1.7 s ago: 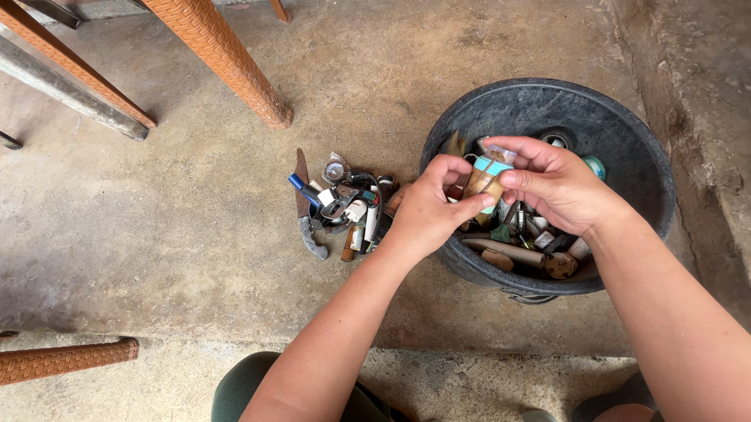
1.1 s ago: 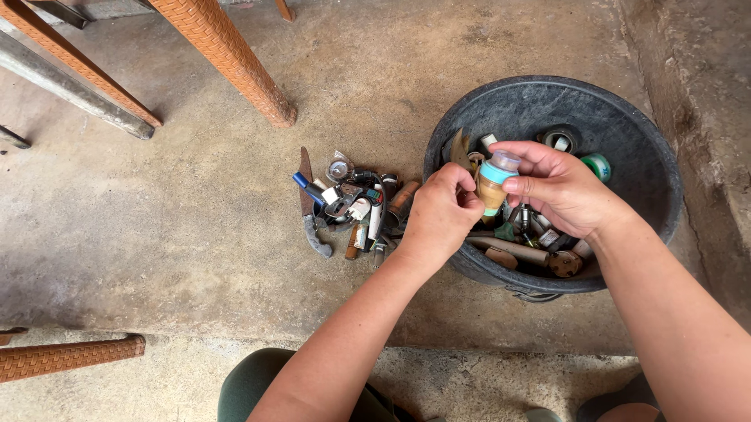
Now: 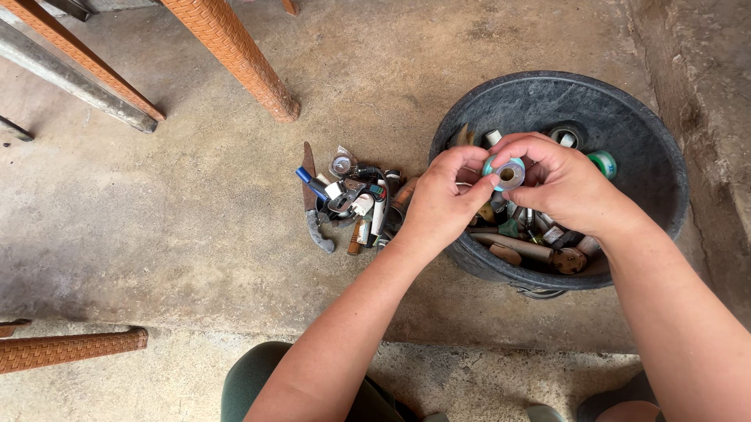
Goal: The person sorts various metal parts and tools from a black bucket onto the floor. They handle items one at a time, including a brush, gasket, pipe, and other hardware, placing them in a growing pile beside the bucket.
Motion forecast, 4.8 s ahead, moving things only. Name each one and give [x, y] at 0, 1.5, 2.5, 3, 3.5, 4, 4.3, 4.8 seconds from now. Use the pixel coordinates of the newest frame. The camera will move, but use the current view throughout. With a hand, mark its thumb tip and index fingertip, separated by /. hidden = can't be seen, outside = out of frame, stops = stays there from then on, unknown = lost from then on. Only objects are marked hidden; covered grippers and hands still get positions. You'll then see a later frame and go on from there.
small brown bottle with teal bands: [503, 173] [500, 162] [472, 158] [454, 150] [444, 143] [440, 142] [437, 138] [450, 137]
left hand: [491, 181]/[485, 164] [495, 181]/[488, 150] [470, 172]/[459, 151] [443, 146]/[429, 141] [431, 142]/[416, 141] [431, 148]/[415, 140] [429, 147]/[413, 140] [440, 145]/[429, 142]
right hand: [506, 198]/[494, 167] [534, 154]/[515, 146] [522, 150]/[501, 165] [471, 210]/[490, 198] [490, 171]/[490, 167] [468, 210]/[475, 200] [484, 193]/[486, 182] [463, 141]/[484, 130]

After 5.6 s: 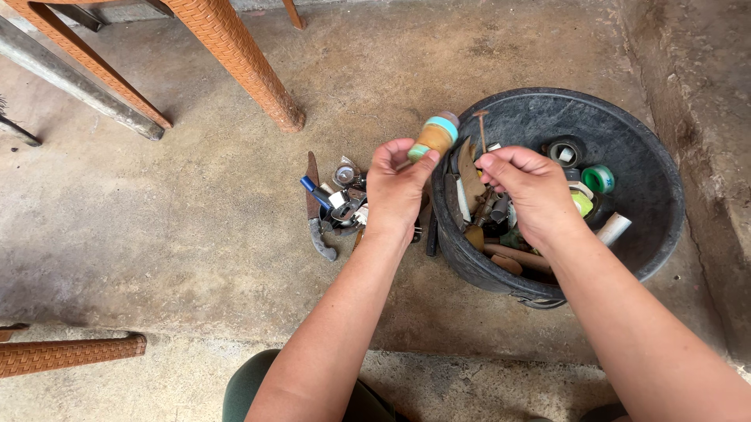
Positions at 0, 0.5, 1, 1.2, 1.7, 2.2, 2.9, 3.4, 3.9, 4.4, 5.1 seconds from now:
small brown bottle with teal bands: [434, 138] [441, 128] [474, 133] [454, 130] [338, 202] [284, 225] [292, 224] [300, 223] stops
Y-shaped socket wrench with green center: [514, 241] [514, 241] [514, 241] [514, 241] [514, 241] [514, 241] [514, 241] [514, 241] [514, 241] [514, 241] [528, 123]
rusty nail: [482, 132] [480, 139] [477, 146] [476, 148] hidden hidden hidden hidden hidden hidden hidden
left hand: [434, 153]/[415, 142] [450, 155]/[426, 130] [460, 153]/[445, 132] [439, 148]/[427, 131] [329, 198]/[323, 208] [272, 229]/[276, 237] [297, 241]/[297, 243] [393, 158]/[398, 150] [441, 205]/[450, 195] [438, 188]/[450, 181] [436, 175]/[444, 165]
right hand: [487, 161]/[481, 162] [480, 174]/[480, 176] [501, 159]/[484, 155] [496, 151]/[495, 146] [469, 192]/[472, 173] [469, 194]/[466, 182] [485, 186]/[482, 178] [494, 176]/[489, 172] [535, 191]/[531, 184] [535, 216]/[530, 203] [613, 95]/[609, 94]

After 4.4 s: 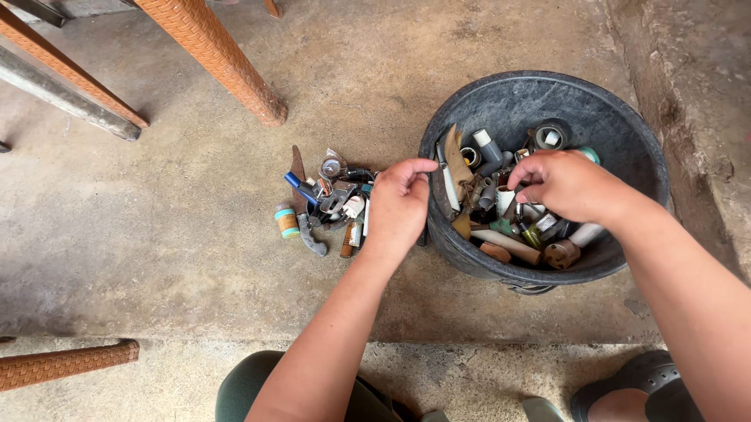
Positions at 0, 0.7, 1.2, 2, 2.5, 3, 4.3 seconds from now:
Y-shaped socket wrench with green center: [502, 226] [506, 107] [356, 127] [281, 224] [294, 235] [278, 248] [273, 249]
left hand: [422, 177]/[433, 169] [418, 164]/[427, 153] [353, 158]/[360, 154] [293, 227]/[295, 226] [309, 240]/[309, 240] [300, 242]/[306, 239] [324, 169]/[308, 172]
right hand: [519, 200]/[514, 187] [589, 75]/[585, 74] [457, 137]/[474, 104] [469, 181]/[464, 171] stops

